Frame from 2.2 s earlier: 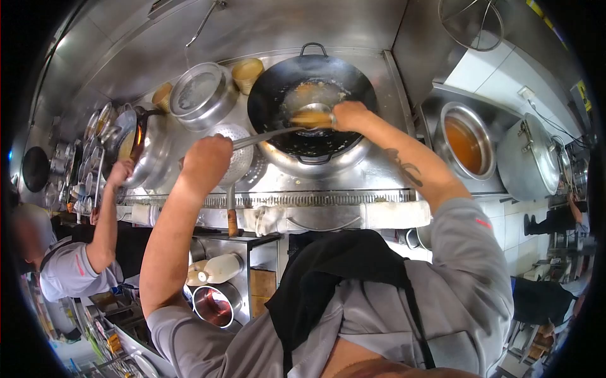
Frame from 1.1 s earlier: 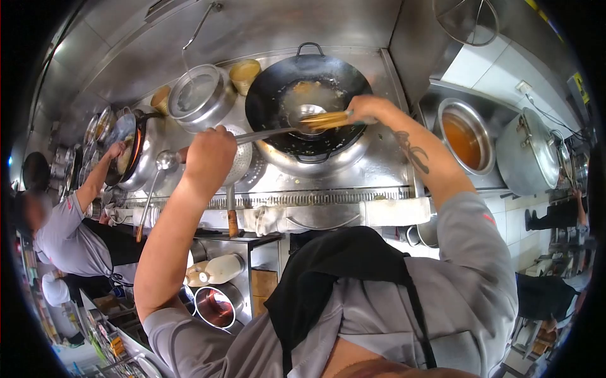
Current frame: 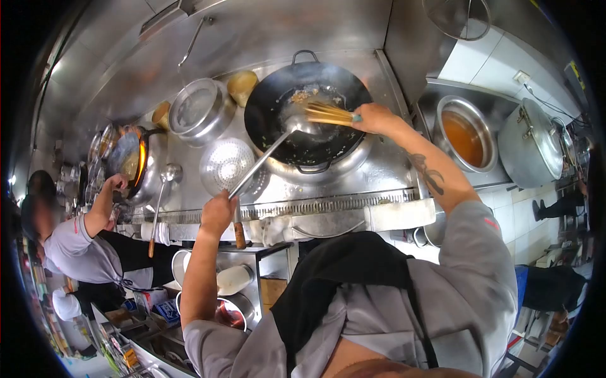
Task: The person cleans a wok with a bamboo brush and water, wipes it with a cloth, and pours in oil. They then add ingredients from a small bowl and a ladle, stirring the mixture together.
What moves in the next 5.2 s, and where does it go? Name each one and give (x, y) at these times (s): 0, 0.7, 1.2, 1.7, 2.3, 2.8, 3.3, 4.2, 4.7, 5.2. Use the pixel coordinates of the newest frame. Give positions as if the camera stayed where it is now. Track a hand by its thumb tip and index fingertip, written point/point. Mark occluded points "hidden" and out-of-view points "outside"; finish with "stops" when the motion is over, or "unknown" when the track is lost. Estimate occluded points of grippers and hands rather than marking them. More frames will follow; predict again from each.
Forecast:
bamboo wok brush: (337, 115) (334, 95) (340, 111) (362, 89) (440, 109) (438, 129) (316, 132) (320, 94) (284, 116) (314, 127)
long steel ladle: (259, 163) (262, 157) (261, 154) (282, 165) (379, 157) (404, 176) stops
left hand: (235, 199)/(227, 199) (234, 200)/(227, 199) (237, 206)/(233, 206) (289, 208)/(284, 210) (374, 192)/(371, 179) (399, 194)/(398, 188) (328, 168)/(323, 172) (325, 172)/(319, 174) stops
right hand: (355, 126)/(358, 119) (353, 111)/(359, 98) (348, 119)/(356, 118) (375, 106)/(382, 100) (451, 134)/(448, 128) (448, 156)/(444, 149) (352, 140)/(349, 125) (343, 104)/(347, 100) (302, 127)/(308, 123) (330, 133)/(335, 126)

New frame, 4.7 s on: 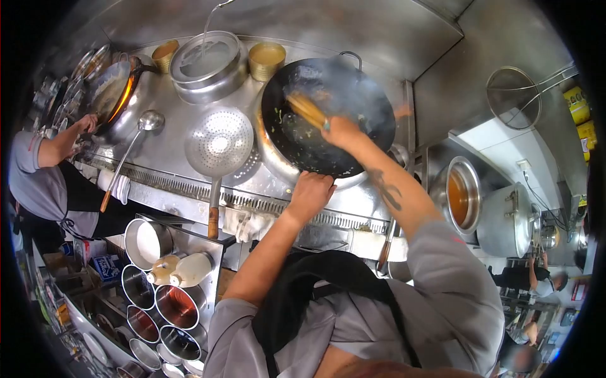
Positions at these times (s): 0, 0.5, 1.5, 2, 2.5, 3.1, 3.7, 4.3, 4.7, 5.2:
bamboo wok brush: (310, 112) (336, 137) (362, 140) (355, 124) (338, 121) (341, 117) (330, 103) (334, 120) (358, 129) (349, 96)
right hand: (324, 132)/(330, 129) (351, 150)/(356, 144) (375, 157)/(382, 153) (370, 138)/(374, 136) (348, 133)/(355, 130) (353, 133)/(358, 129) (340, 123)/(344, 118) (346, 134)/(350, 129) (371, 142)/(375, 135) (359, 114)/(364, 113)

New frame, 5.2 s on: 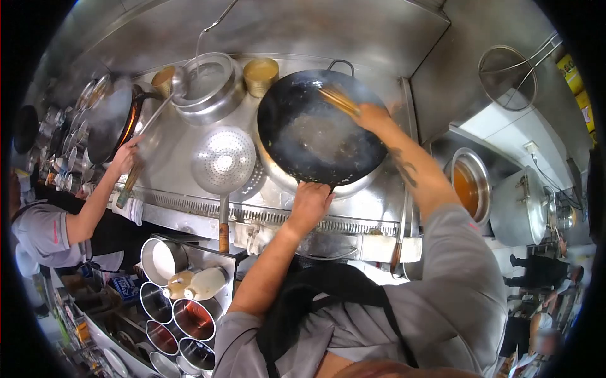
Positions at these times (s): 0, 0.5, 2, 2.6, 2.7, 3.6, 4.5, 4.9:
bamboo wok brush: (342, 102) (324, 115) (367, 134) (337, 174) (359, 156) (315, 168) (308, 117) (365, 177)
left hand: (333, 196)/(326, 197) (335, 195)/(328, 196) (295, 255)/(293, 246) (286, 272)/(284, 265) (297, 258)/(295, 248) (310, 225)/(310, 216) (329, 215)/(328, 195) (341, 227)/(327, 198)
right hand: (354, 119)/(359, 116) (337, 133)/(343, 130) (384, 143)/(386, 135) (357, 184)/(357, 178) (376, 163)/(380, 159) (336, 183)/(338, 177) (316, 126)/(324, 127) (385, 184)/(391, 183)

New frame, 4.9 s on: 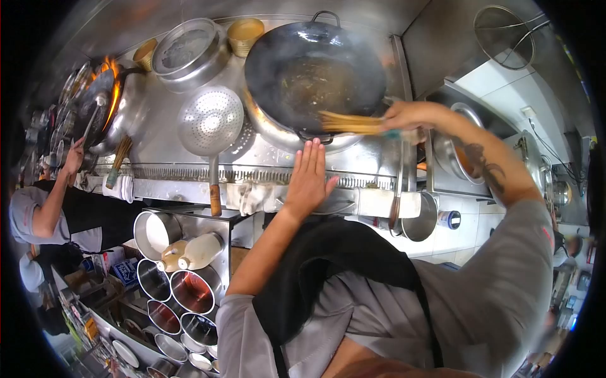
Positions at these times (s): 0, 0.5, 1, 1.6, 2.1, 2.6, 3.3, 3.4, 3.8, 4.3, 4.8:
bamboo wok brush: (360, 124) (335, 112) (360, 75) (288, 88) (417, 62) (394, 175) (442, 152) (436, 146) (368, 144) (335, 109) (404, 66)
black two-handled wok: (315, 78) (315, 78) (315, 78) (315, 78) (315, 78) (318, 79) (309, 93) (310, 95) (316, 97) (327, 89) (361, 85)
white cloth: (257, 197) (257, 197) (257, 197) (249, 191) (273, 186) (330, 149) (279, 157) (282, 162) (293, 158) (319, 141) (412, 148)
left hand: (337, 177)/(321, 146) (338, 176)/(320, 145) (266, 201)/(244, 181) (255, 199)/(241, 187) (250, 168)/(272, 168) (311, 127)/(318, 132) (284, 157)/(284, 152) (283, 160)/(282, 154) (289, 158)/(284, 153) (304, 137)/(296, 129) (370, 142)/(347, 116)
right hand: (381, 129)/(388, 130) (364, 116)/(365, 106) (375, 90)/(380, 85) (302, 100)/(310, 100) (436, 80)/(439, 77) (401, 184)/(390, 189) (450, 174)/(435, 173) (446, 169)/(430, 168) (386, 172)/(370, 165) (346, 131)/(338, 131) (413, 72)/(401, 75)

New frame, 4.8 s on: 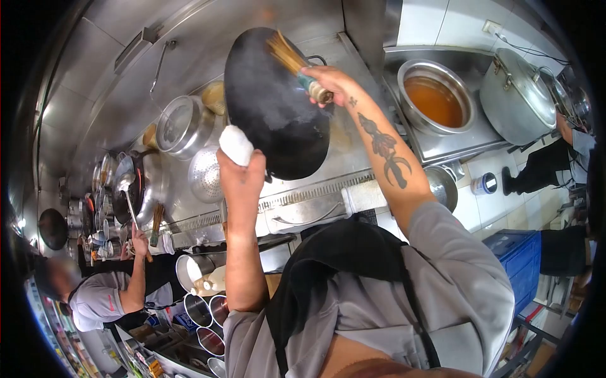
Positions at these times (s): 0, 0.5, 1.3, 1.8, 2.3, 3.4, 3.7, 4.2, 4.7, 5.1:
bamboo wok brush: (297, 68) (334, 137) (333, 52) (353, 168) stops
long steel ladle: (287, 153) (287, 153) (287, 153) (371, 146) (316, 85) (153, 146) (152, 143) (196, 151) (207, 122) (296, 97)
black two-handled wok: (276, 104) (263, 119) (271, 108) stops
white cloth: (236, 146) (210, 172) (265, 163) (269, 179) (239, 229) (207, 258) (219, 243) (238, 221) (246, 214) (249, 220)
left hand: (256, 150)/(238, 141) (223, 172)/(214, 163) (274, 155)/(274, 154) (259, 167)/(269, 167) (243, 226)/(245, 223) (213, 254)/(212, 250) (223, 240)/(226, 235) (239, 216)/(247, 211) (240, 208)/(250, 205) (245, 211)/(252, 208)
right hand: (301, 69)/(301, 77) (351, 161)/(351, 142) (350, 78)/(352, 74) (378, 182)/(386, 176) (374, 136)/(376, 133) (171, 125)/(172, 132) (201, 115)/(196, 123) (299, 144)/(290, 151) (361, 142)/(356, 135) (375, 152)/(382, 133)

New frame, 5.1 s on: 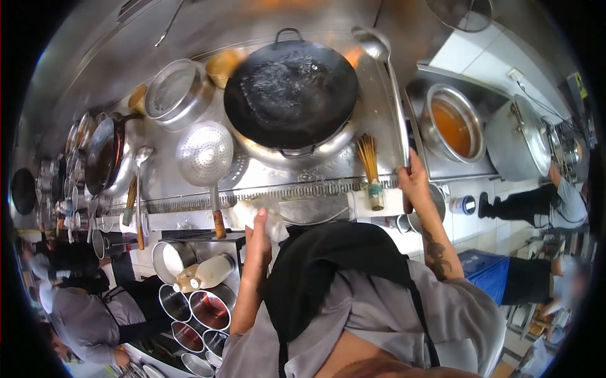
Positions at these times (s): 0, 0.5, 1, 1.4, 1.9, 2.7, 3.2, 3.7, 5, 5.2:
bamboo wok brush: (370, 171) (370, 171) (389, 155) (385, 178) (303, 130) (278, 70) (275, 92) (294, 104) (281, 80) (291, 104)
long steel ladle: (399, 112) (401, 148) (335, 161) stops
white cloth: (260, 218) (272, 207) (265, 214) (254, 214) (244, 229) (268, 199) (282, 152) (280, 152) (275, 152) (274, 153)
left hand: (260, 209)/(263, 204) (269, 200)/(275, 196) (263, 206)/(265, 204) (255, 206)/(259, 204) (236, 225)/(247, 218) (252, 185)/(272, 187) (293, 146)/(292, 147) (293, 147)/(293, 147) (286, 150)/(289, 151) (287, 150)/(290, 152)
right hand: (399, 167)/(407, 149) (396, 189)/(403, 176) (390, 169)/(389, 162) (396, 188)/(389, 194) (335, 127)/(334, 119) (297, 78)/(301, 77) (299, 95)/(300, 93) (318, 104)/(321, 100) (299, 96)/(302, 91) (311, 106)/(315, 101)

